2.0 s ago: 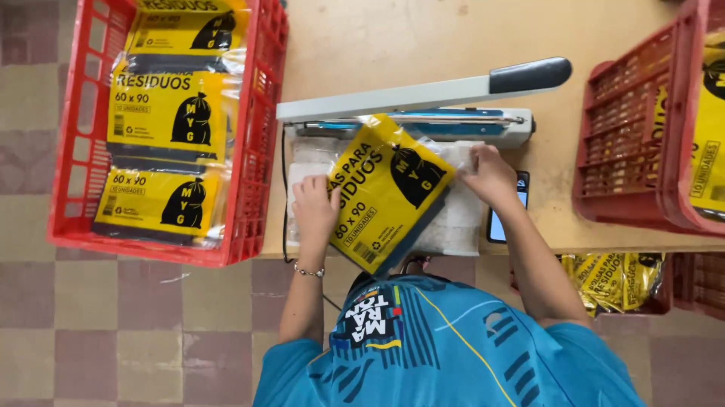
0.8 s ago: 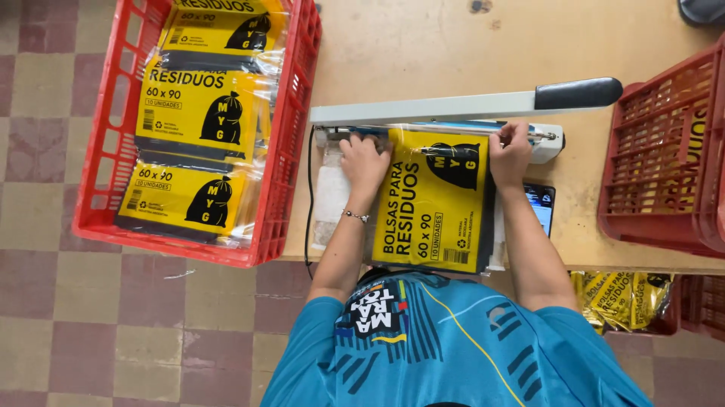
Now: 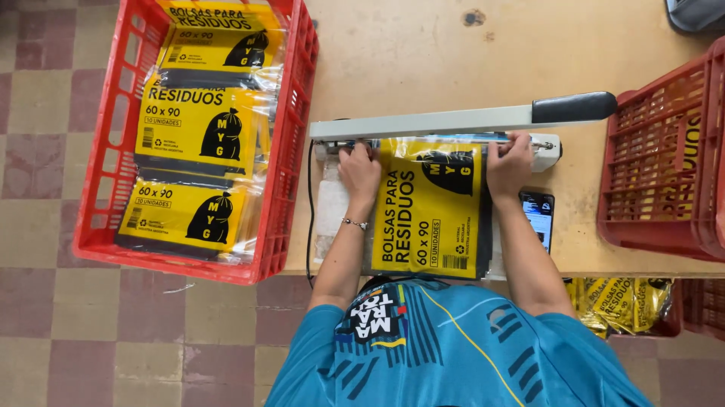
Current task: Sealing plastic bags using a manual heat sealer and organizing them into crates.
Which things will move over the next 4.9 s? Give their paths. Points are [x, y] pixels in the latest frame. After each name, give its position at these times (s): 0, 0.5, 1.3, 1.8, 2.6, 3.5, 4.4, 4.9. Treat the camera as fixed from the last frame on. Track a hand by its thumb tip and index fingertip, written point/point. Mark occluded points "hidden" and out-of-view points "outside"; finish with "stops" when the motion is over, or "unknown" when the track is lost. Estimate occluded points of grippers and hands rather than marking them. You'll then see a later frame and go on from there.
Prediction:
manual heat sealer with lever arm: [453, 128] [446, 130] [439, 140] [441, 144] [448, 134] stops
yellow pack of garbage bags: [431, 208] [428, 207] [424, 210] [424, 210] [424, 210] [426, 209] [682, 197] outside
yellow pack of garbage bags: [198, 127] [198, 127] [198, 127] [196, 125] [166, 62] [220, 171] stops
yellow pack of garbage bags: hidden hidden hidden hidden [211, 128] [190, 110] [238, 161] [459, 238]
left hand: [375, 152]/[367, 159] [372, 155]/[368, 157] [260, 121]/[248, 115] [267, 90]/[262, 67] [128, 93]/[130, 99] [255, 136]/[251, 123] [166, 151]/[169, 199] [381, 214]/[369, 218]
right hand: [491, 144]/[507, 140] [455, 103]/[471, 103] [452, 112]/[467, 124] [457, 113]/[469, 127] [464, 100]/[476, 110] [446, 196]/[501, 190] outside [547, 288]/[534, 224]

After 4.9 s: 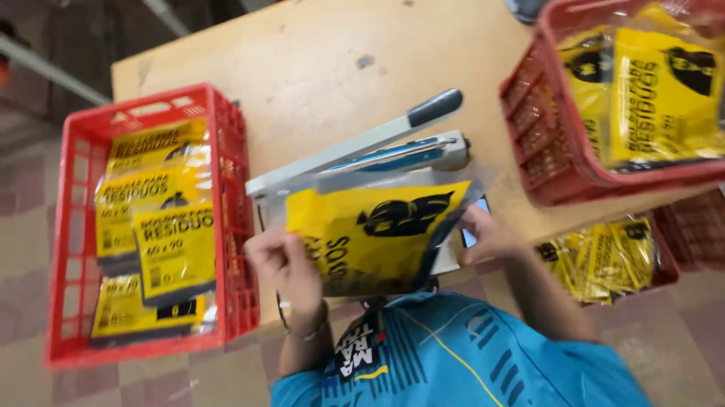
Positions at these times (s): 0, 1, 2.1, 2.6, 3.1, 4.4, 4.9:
yellow pack of garbage bags: [178, 253] [178, 253] [178, 253] [177, 247] [192, 258] [240, 286] [267, 288]
yellow pack of garbage bags: [374, 237] [376, 225] [373, 226] [374, 227] [374, 227] [360, 226] [499, 153]
left hand: [289, 235]/[281, 242] [310, 199]/[309, 193] [320, 213]/[302, 203] [209, 217]/[208, 205] [231, 220]/[225, 215] [168, 310]/[170, 314] [237, 304]/[213, 298]
right hand: [467, 258]/[441, 207] [410, 163]/[401, 157] [365, 138]/[380, 141] [367, 138]/[383, 142] [370, 134]/[384, 141] [383, 198]/[396, 192] [559, 165]/[564, 152]

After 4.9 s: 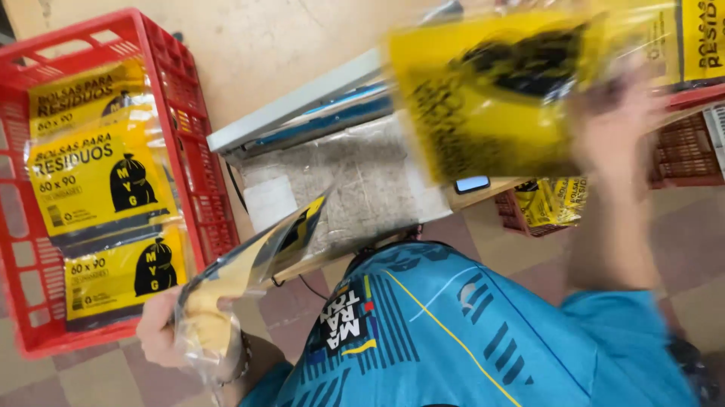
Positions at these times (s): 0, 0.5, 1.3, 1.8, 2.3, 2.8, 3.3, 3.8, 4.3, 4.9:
yellow pack of garbage bags: [249, 262] [352, 216] [347, 205] [347, 201] [345, 201] [355, 196] [347, 201] [364, 187] [365, 176] [369, 178]
yellow pack of garbage bags: [498, 96] [654, 26] hidden hidden hidden hidden hidden hidden hidden hidden
left hand: [216, 299]/[187, 291] [293, 213]/[301, 226] [279, 162]/[278, 170] [277, 162]/[277, 167] [277, 165]/[267, 164] [274, 166]/[272, 174] [273, 168]/[270, 176] [281, 156]/[279, 157] [279, 150]/[278, 150] [280, 145]/[274, 145]
right hand: [563, 106]/[570, 90] [433, 213]/[410, 144] [497, 162]/[493, 149] [492, 156]/[481, 140] [408, 152]/[413, 136] [378, 133]/[387, 124] [376, 125]/[380, 127] [394, 112]/[399, 110] [380, 100]/[378, 100] [341, 75]/[356, 81]

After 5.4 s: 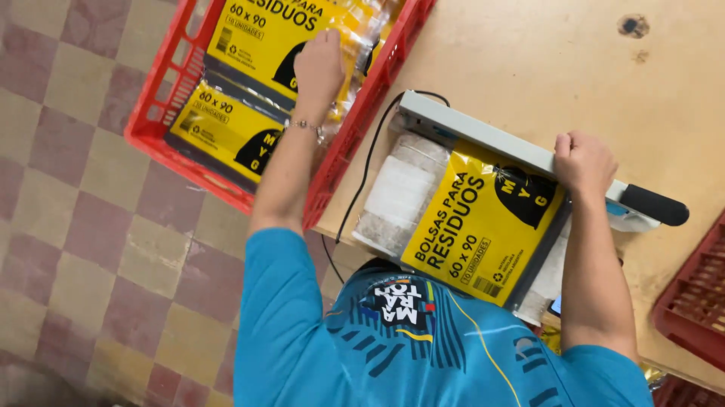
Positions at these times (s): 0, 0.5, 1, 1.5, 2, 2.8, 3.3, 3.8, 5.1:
manual heat sealer with lever arm: [538, 162] [536, 148] [543, 159] [573, 165] stops
yellow pack of garbage bags: [485, 224] [485, 224] [485, 224] [486, 221] [463, 225] outside stops
yellow pack of garbage bags: [278, 40] [273, 29] [283, 35] [274, 42] [367, 184] [415, 269] [437, 289] [457, 263] [490, 230]
left hand: [337, 51]/[338, 52] [335, 10]/outside [320, 6]/[321, 3] [203, 33]/[203, 25] [330, 210]/[324, 198] [397, 312]/[376, 311] [427, 331]/[409, 331] [416, 229]/[408, 222] [447, 145]/[443, 145]
right hand: [565, 136]/[566, 155] [565, 124]/[564, 143] [576, 132]/[577, 142] [517, 227]/[572, 239] [517, 229]/[529, 233] outside [602, 290]/[611, 268] [556, 339]/[566, 265] [590, 173]/[590, 184]

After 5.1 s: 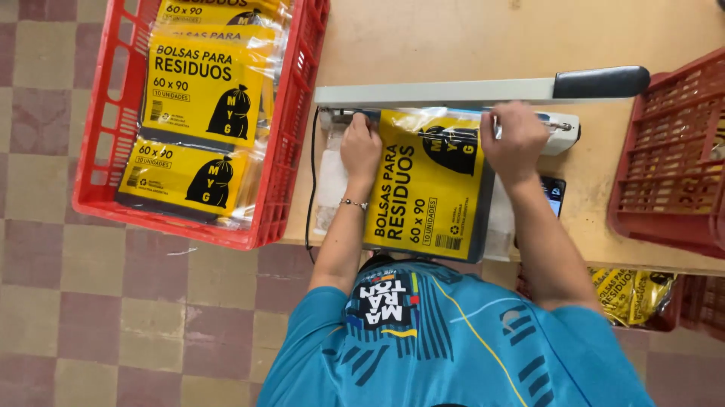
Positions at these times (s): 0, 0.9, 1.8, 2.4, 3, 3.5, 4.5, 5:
manual heat sealer with lever arm: [467, 99] [454, 108] [462, 109] [465, 102] [462, 93] stops
yellow pack of garbage bags: [431, 187] [430, 183] [430, 183] [430, 183] [428, 185] [565, 170] outside outside
yellow pack of garbage bags: [204, 90] [204, 90] [199, 88] [187, 71] [288, 214] [348, 204] [425, 191] [430, 199]
left hand: [372, 125]/[368, 126] [288, 78]/[282, 83] [247, 43]/[247, 44] [117, 32]/[135, 37] [200, 184]/[218, 183] unknown
right hand: [489, 105]/[493, 115] [467, 80]/[480, 99] [467, 83]/[485, 96] [487, 73]/[495, 85] [457, 169]/[481, 162] [657, 201]/[692, 190] [474, 178]/[476, 175] [493, 154]/[497, 147]

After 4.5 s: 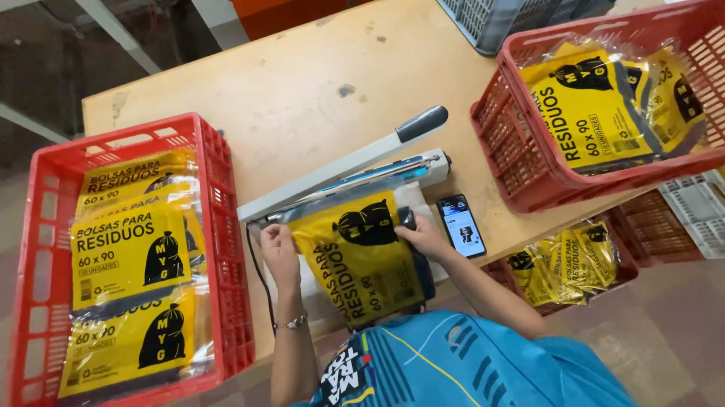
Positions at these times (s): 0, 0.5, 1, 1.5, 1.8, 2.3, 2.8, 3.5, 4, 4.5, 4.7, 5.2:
manual heat sealer with lever arm: [346, 172] [346, 172] [346, 172] [346, 172] [346, 172] [346, 172] [346, 172] [352, 183] [358, 188] [361, 189] [361, 190] [358, 179]
left hand: [284, 227]/[283, 229] [317, 233]/[312, 233] [320, 253]/[318, 249] [323, 267]/[310, 257] [306, 227]/[301, 226] [305, 221]/[303, 219] [306, 224]/[304, 218] [298, 219]/[299, 214] [211, 216]/[205, 212] [177, 211]/[170, 203] [166, 217]/[163, 211] [161, 226]/[160, 218]
right hand: [391, 229]/[392, 226] [399, 205]/[399, 199] [399, 188]/[398, 188] [399, 185]/[402, 185] [397, 187]/[403, 187] [399, 187]/[400, 184] [394, 184]/[396, 181] [361, 158]/[373, 163] [366, 162]/[372, 165] [370, 163]/[376, 167] [371, 163]/[377, 168] [368, 153]/[374, 158]

